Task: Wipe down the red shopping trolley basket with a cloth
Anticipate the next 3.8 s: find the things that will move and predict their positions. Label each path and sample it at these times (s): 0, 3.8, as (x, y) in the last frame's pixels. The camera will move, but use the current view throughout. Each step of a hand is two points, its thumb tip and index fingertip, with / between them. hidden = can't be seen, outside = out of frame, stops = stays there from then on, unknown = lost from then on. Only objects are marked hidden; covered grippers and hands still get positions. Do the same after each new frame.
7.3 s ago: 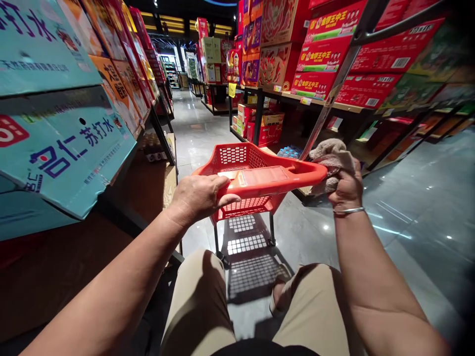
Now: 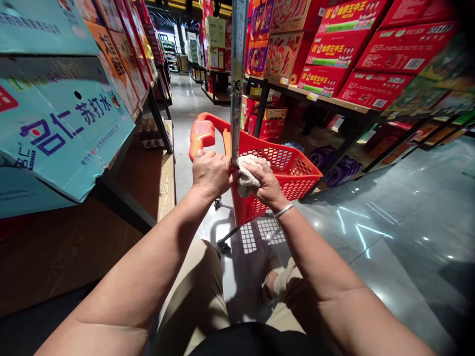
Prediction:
beige cloth: (249, 173) (268, 171)
left hand: (236, 168)/(228, 168) (243, 178)/(239, 181)
right hand: (246, 181)/(240, 166) (261, 180)/(260, 170)

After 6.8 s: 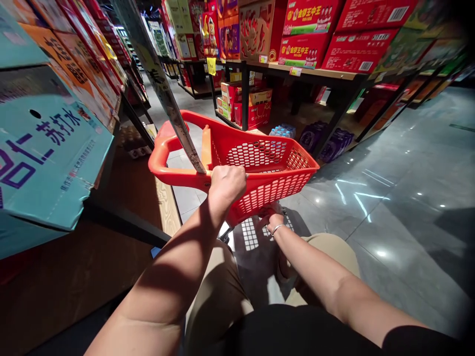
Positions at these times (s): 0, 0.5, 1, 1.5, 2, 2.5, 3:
red shopping trolley: (249, 170) (247, 172) (247, 173) (243, 170) (241, 168) (224, 164) (217, 164)
beige cloth: hidden (234, 223) (317, 178) (248, 173) (303, 175) (275, 185) (281, 173)
left hand: (242, 174)/(238, 178) (242, 175)/(237, 180) (244, 179)/(235, 181) (239, 181)/(232, 182) (228, 171)/(222, 171) (262, 194)/(262, 177) (263, 196)/(245, 184)

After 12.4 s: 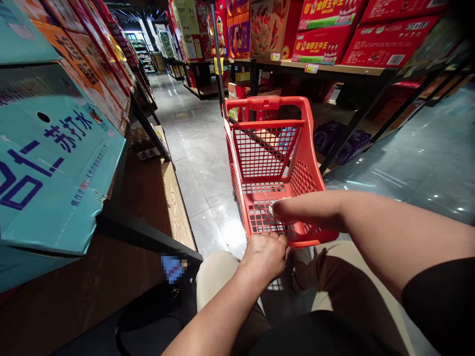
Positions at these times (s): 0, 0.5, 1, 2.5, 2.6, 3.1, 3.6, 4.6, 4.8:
red shopping trolley: (271, 178) (268, 175) (271, 177) (263, 185) (262, 183) (258, 181) (257, 181) (262, 174) (260, 175)
beige cloth: hidden hidden (279, 200) (289, 148) (282, 171) (278, 178) (296, 138) (295, 165) (274, 209)
left hand: (289, 247)/(280, 246) (286, 243)/(277, 238) (278, 236)/(269, 239) (288, 242)/(280, 239) (281, 239)/(273, 240) (280, 236)/(274, 238) (273, 233)/(266, 239) (270, 224)/(263, 234) (266, 221)/(260, 231)

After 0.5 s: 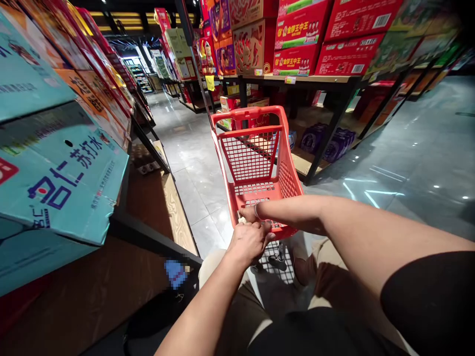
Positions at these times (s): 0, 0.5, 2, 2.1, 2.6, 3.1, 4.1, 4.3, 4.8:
red shopping trolley: (254, 176) (256, 178) (249, 185) (248, 183) (245, 182) (244, 182) (248, 176) stops
beige cloth: hidden (264, 197) (272, 151) (267, 171) (264, 178) (277, 142) (279, 166) (262, 206) (281, 169)
left hand: (271, 233)/(265, 231) (264, 228)/(258, 232) (273, 233)/(267, 231) (267, 230)/(261, 232) (267, 228)/(262, 231) (261, 226)/(256, 232) (257, 218)/(252, 228) (254, 216)/(250, 226) (253, 215)/(246, 225)

